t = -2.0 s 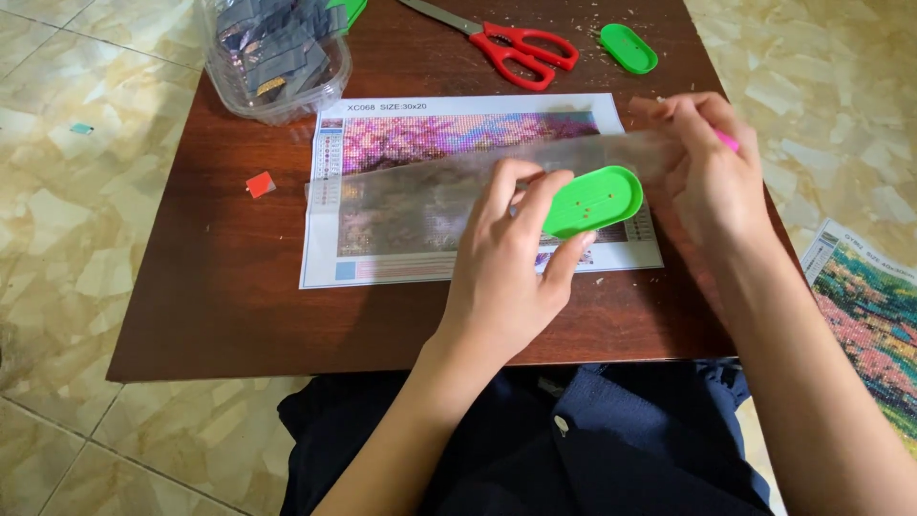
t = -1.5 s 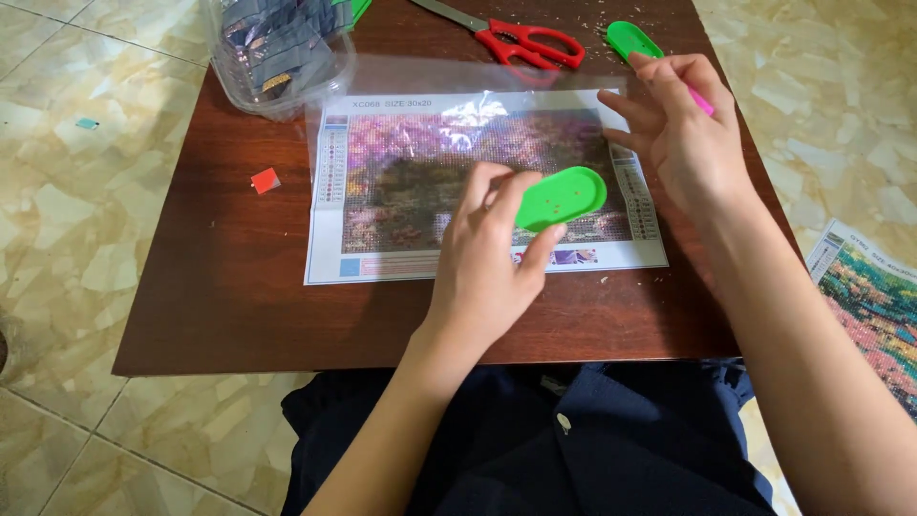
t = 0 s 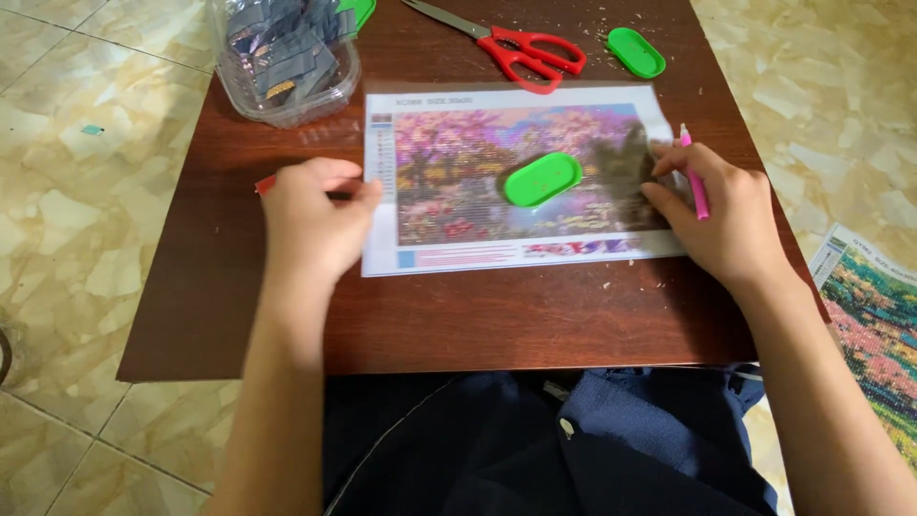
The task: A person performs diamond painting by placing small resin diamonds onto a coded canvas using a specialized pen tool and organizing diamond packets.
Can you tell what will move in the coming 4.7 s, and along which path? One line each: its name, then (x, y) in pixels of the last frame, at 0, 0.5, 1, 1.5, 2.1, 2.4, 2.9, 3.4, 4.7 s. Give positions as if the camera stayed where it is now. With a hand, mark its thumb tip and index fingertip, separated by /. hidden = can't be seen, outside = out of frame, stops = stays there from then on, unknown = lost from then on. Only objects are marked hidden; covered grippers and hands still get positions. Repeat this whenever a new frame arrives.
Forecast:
diamond painting canvas with pink trees: (523, 181) (561, 174) (556, 173) stops
clear protective film: (523, 175) (561, 168) (556, 167) (549, 172) (549, 169) (545, 167) (540, 164) stops
pink applicator pen: (693, 175) (627, 240) (612, 242) (613, 241) (553, 244) (534, 228) (511, 214) (507, 211) (639, 129)
left hand: (368, 197)/(358, 176) (419, 213)/(385, 168) (437, 215)/(395, 179) (425, 217)/(383, 199) (450, 273)/(421, 238) (429, 257)/(427, 226) (428, 232)/(439, 239) (444, 207)/(440, 192) (447, 205)/(436, 205)
right hand: (653, 197)/(666, 179) (578, 238)/(581, 231) (565, 242)/(568, 237) (569, 242)/(572, 237) (495, 277)/(514, 248) (479, 265)/(498, 229) (470, 230)/(473, 219) (472, 225)/(469, 217) (612, 115)/(600, 146)

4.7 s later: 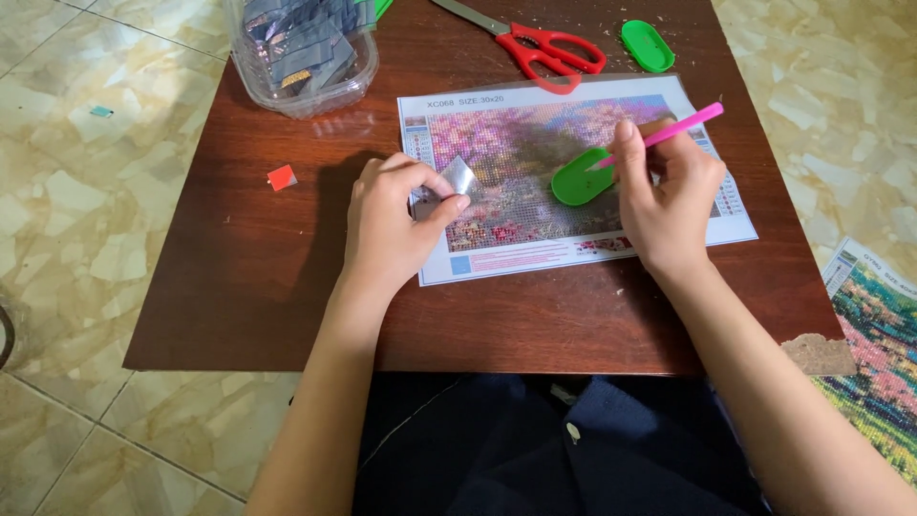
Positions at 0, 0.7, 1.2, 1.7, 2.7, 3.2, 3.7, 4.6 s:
green oval tray: (586, 176) (586, 176) (586, 176) (586, 176) (577, 173) (552, 183) stops
pink applicator pen: (659, 136) (518, 210) (513, 211) (573, 199) (647, 156) (647, 144) (659, 122) (629, 150)
right hand: (633, 121)/(618, 151) (475, 206)/(481, 228) (471, 207)/(478, 230) (520, 178)/(504, 196) (598, 206)/(604, 150) (584, 170)/(599, 130) (634, 111)/(611, 153) (590, 145)/(575, 172)

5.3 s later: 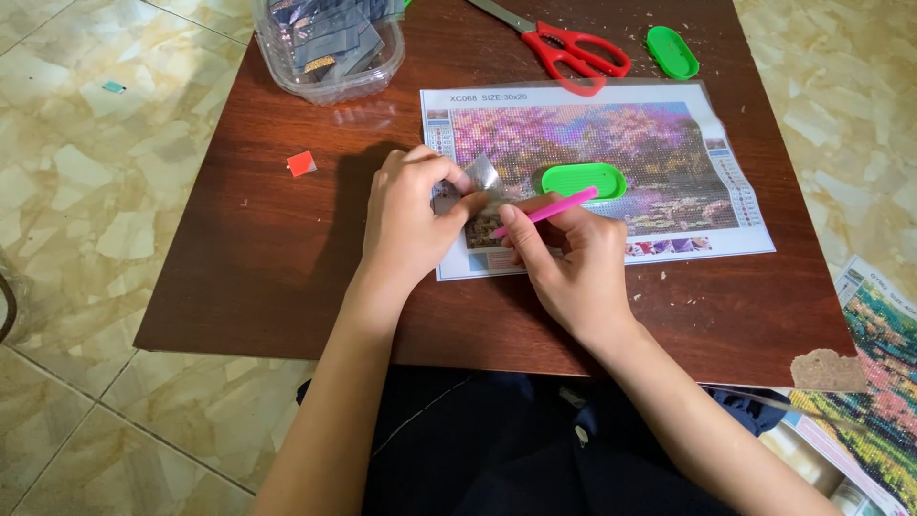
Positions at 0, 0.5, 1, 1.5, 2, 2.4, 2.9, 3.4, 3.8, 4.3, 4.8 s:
pink applicator pen: (546, 211) (550, 213) (618, 160) (688, 140) (683, 141) (689, 140) (700, 139) (661, 169) (658, 168) (637, 132) (636, 142)
right hand: (504, 209)/(505, 222) (502, 211)/(501, 225) (584, 153)/(579, 173) (657, 127)/(642, 157) (661, 126)/(641, 157) (671, 125)/(653, 158) (671, 120)/(650, 139) (594, 206)/(615, 160) (587, 206)/(613, 156) (595, 119)/(576, 112) (608, 134)/(593, 166)

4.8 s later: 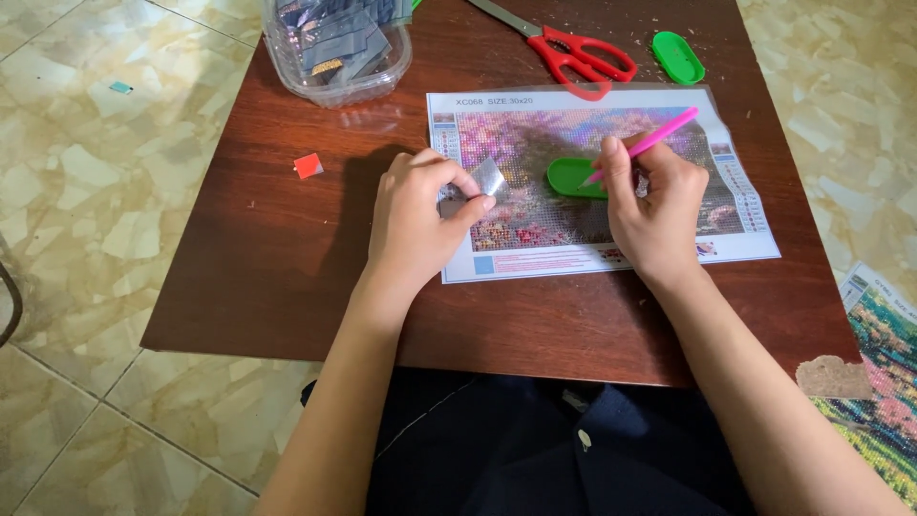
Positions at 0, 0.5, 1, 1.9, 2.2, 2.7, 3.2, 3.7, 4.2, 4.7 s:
pink applicator pen: (642, 146) (641, 147) (557, 198) (546, 205) (565, 201) (623, 134) (579, 132) (580, 136) (579, 139) (593, 172)
right hand: (615, 137)/(599, 170) (614, 137)/(596, 169) (510, 198)/(508, 225) (506, 211)/(504, 228) (519, 204)/(512, 223) (592, 123)/(581, 151) (545, 127)/(537, 157) (552, 131)/(545, 163) (547, 135)/(541, 167) (548, 171)/(535, 200)

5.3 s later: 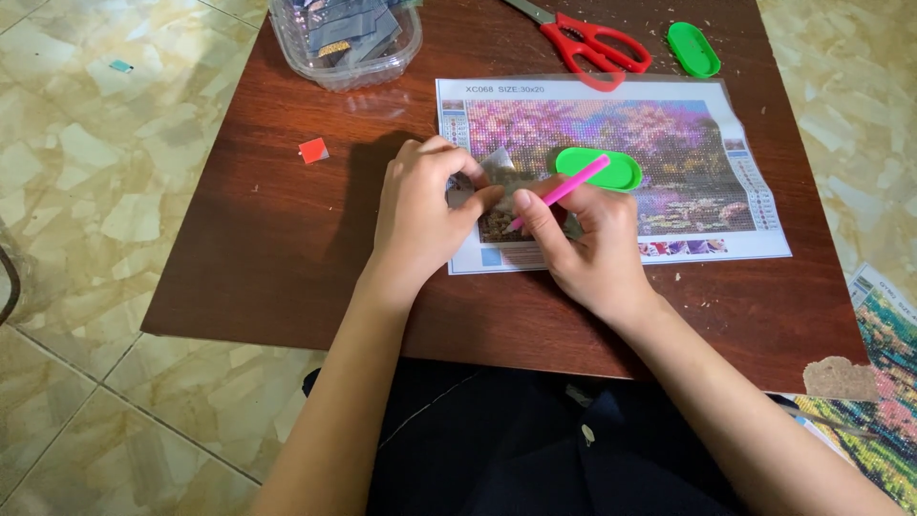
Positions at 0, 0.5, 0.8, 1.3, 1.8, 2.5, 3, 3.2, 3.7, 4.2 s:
clear protective film: (582, 146) (582, 146) (582, 146) (585, 148) (601, 150) (601, 158) (614, 164) stops
pink applicator pen: (560, 192) (568, 189) (554, 196) (598, 186) (808, 183) (832, 196) (570, 283) (579, 277) (687, 263) (646, 274)
left hand: (498, 197)/(482, 193) (498, 195)/(482, 193) (495, 196)/(482, 194) (496, 198)/(481, 196) (504, 212)/(482, 205) (510, 232)/(487, 208) (510, 285)/(523, 203) (513, 278)/(523, 202) (538, 259)/(522, 201) (578, 219)/(533, 156)
right hand: (517, 192)/(518, 214) (526, 187)/(521, 208) (511, 198)/(509, 218) (550, 181)/(535, 198) (791, 156)/(753, 162) (815, 164)/(781, 170) (531, 275)/(540, 259) (538, 268)/(550, 249) (655, 236)/(661, 241) (608, 249)/(611, 238)

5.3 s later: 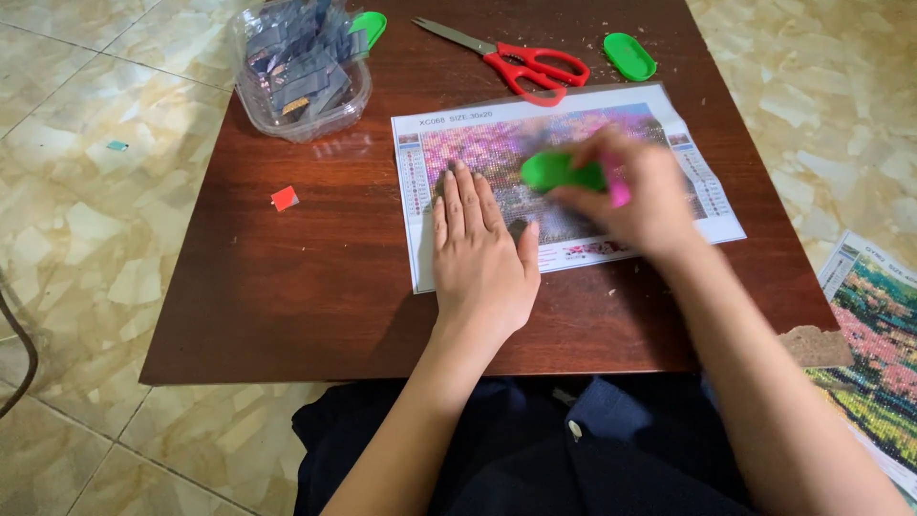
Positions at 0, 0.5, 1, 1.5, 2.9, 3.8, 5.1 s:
diamond painting canvas with pink trees: (559, 182) (559, 182) (559, 182) (559, 182) (550, 184) (538, 188) (489, 189)
clear protective film: (559, 176) (559, 176) (559, 176) (559, 176) (551, 178) (537, 182) (494, 184)
green oval tray: (562, 172) (679, 137) (673, 146) (673, 146) (673, 146) (684, 156) (655, 155)
pink applicator pen: (615, 182) (704, 183) (696, 191) (691, 192) (570, 248) (743, 185) (538, 147)
clear plastic tub of diamond packets: (302, 69) (302, 69) (302, 69) (302, 69) (302, 69) (302, 69) (266, 118)
left hand: (532, 225)/(471, 178) (506, 216)/(493, 176) (381, 207)/(371, 165) (376, 208)/(371, 181) (442, 197)/(448, 165) (509, 223)/(465, 167) (311, 190)/(315, 176)
right hand: (561, 200)/(581, 167) (663, 164)/(672, 167) (648, 179)/(659, 188) (644, 180)/(653, 191) (544, 255)/(544, 239) (690, 188)/(716, 165) (563, 157)/(541, 123)

